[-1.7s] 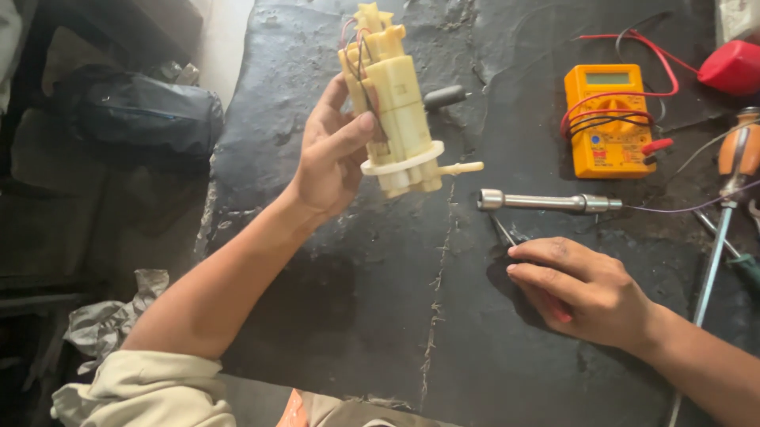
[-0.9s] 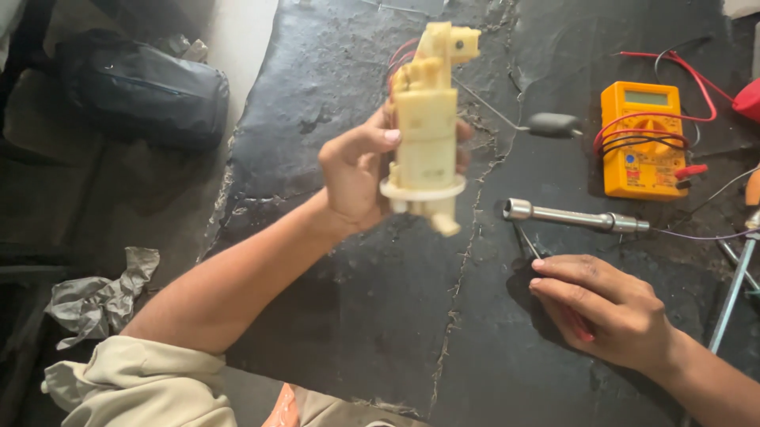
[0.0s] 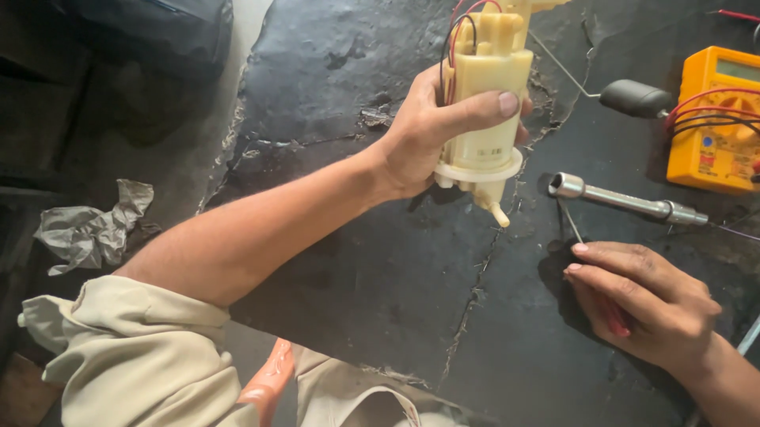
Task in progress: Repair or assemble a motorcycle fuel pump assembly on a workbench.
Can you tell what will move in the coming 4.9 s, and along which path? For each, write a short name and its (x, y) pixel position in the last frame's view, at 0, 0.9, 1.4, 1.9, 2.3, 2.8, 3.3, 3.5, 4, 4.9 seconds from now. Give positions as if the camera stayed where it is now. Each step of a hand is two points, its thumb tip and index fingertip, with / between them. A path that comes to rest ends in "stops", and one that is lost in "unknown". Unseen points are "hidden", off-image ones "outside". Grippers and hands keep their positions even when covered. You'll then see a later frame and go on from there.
cream plastic fuel pump assembly with float arm: (487, 93) (484, 105) (502, 118) (500, 120) (499, 120) (500, 124) (502, 129) (498, 128) (501, 128) (527, 166)
small red-handled screwdriver: (588, 255) (585, 243) (702, 245) (656, 242) (701, 228) (728, 215) (651, 243) (700, 226) (651, 252) (628, 257)
left hand: (507, 107)/(520, 83) (491, 141)/(517, 81) (501, 169)/(536, 97) (500, 170)/(537, 94) (498, 169)/(535, 95) (500, 171)/(537, 102) (504, 177)/(539, 106) (502, 177)/(537, 107) (504, 178)/(539, 105) (520, 224)/(556, 145)
right hand: (581, 269)/(578, 263) (586, 276)/(586, 260) (662, 243)/(684, 234) (647, 259)/(669, 251) (668, 250)/(685, 253) (688, 235)/(699, 236) (638, 262)/(650, 256) (678, 241)/(677, 253) (643, 268)/(650, 267) (624, 292)/(628, 282)

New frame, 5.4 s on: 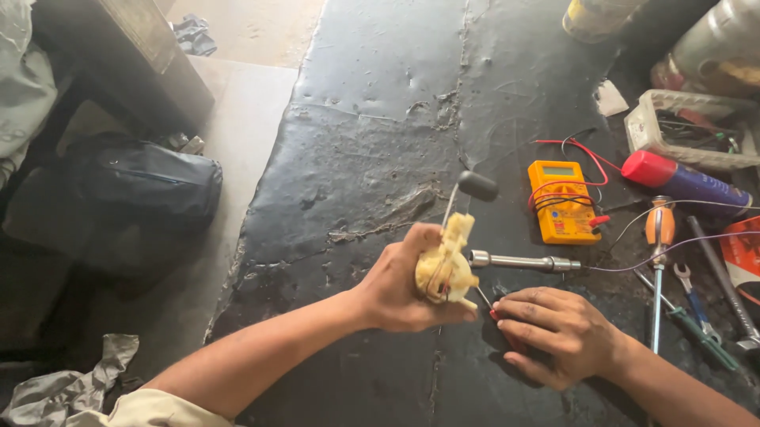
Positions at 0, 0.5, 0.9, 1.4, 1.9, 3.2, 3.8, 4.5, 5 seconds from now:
cream plastic fuel pump assembly with float arm: (445, 268) (443, 279) (443, 278) (444, 275) (445, 290) (446, 297) (436, 276) (424, 254) (427, 251)
left hand: (469, 317)/(451, 241) (458, 320)/(447, 197) (459, 317)/(453, 200) (462, 318)/(457, 273) (457, 342)/(465, 270) (459, 339)/(461, 279) (446, 319)/(449, 260) (445, 295)/(443, 268) (447, 281)/(442, 243)
right hand: (509, 357)/(503, 323) (514, 346)/(508, 322) (513, 345)/(507, 321) (511, 343)/(506, 322) (508, 340)/(504, 320) (503, 338)/(501, 315) stops

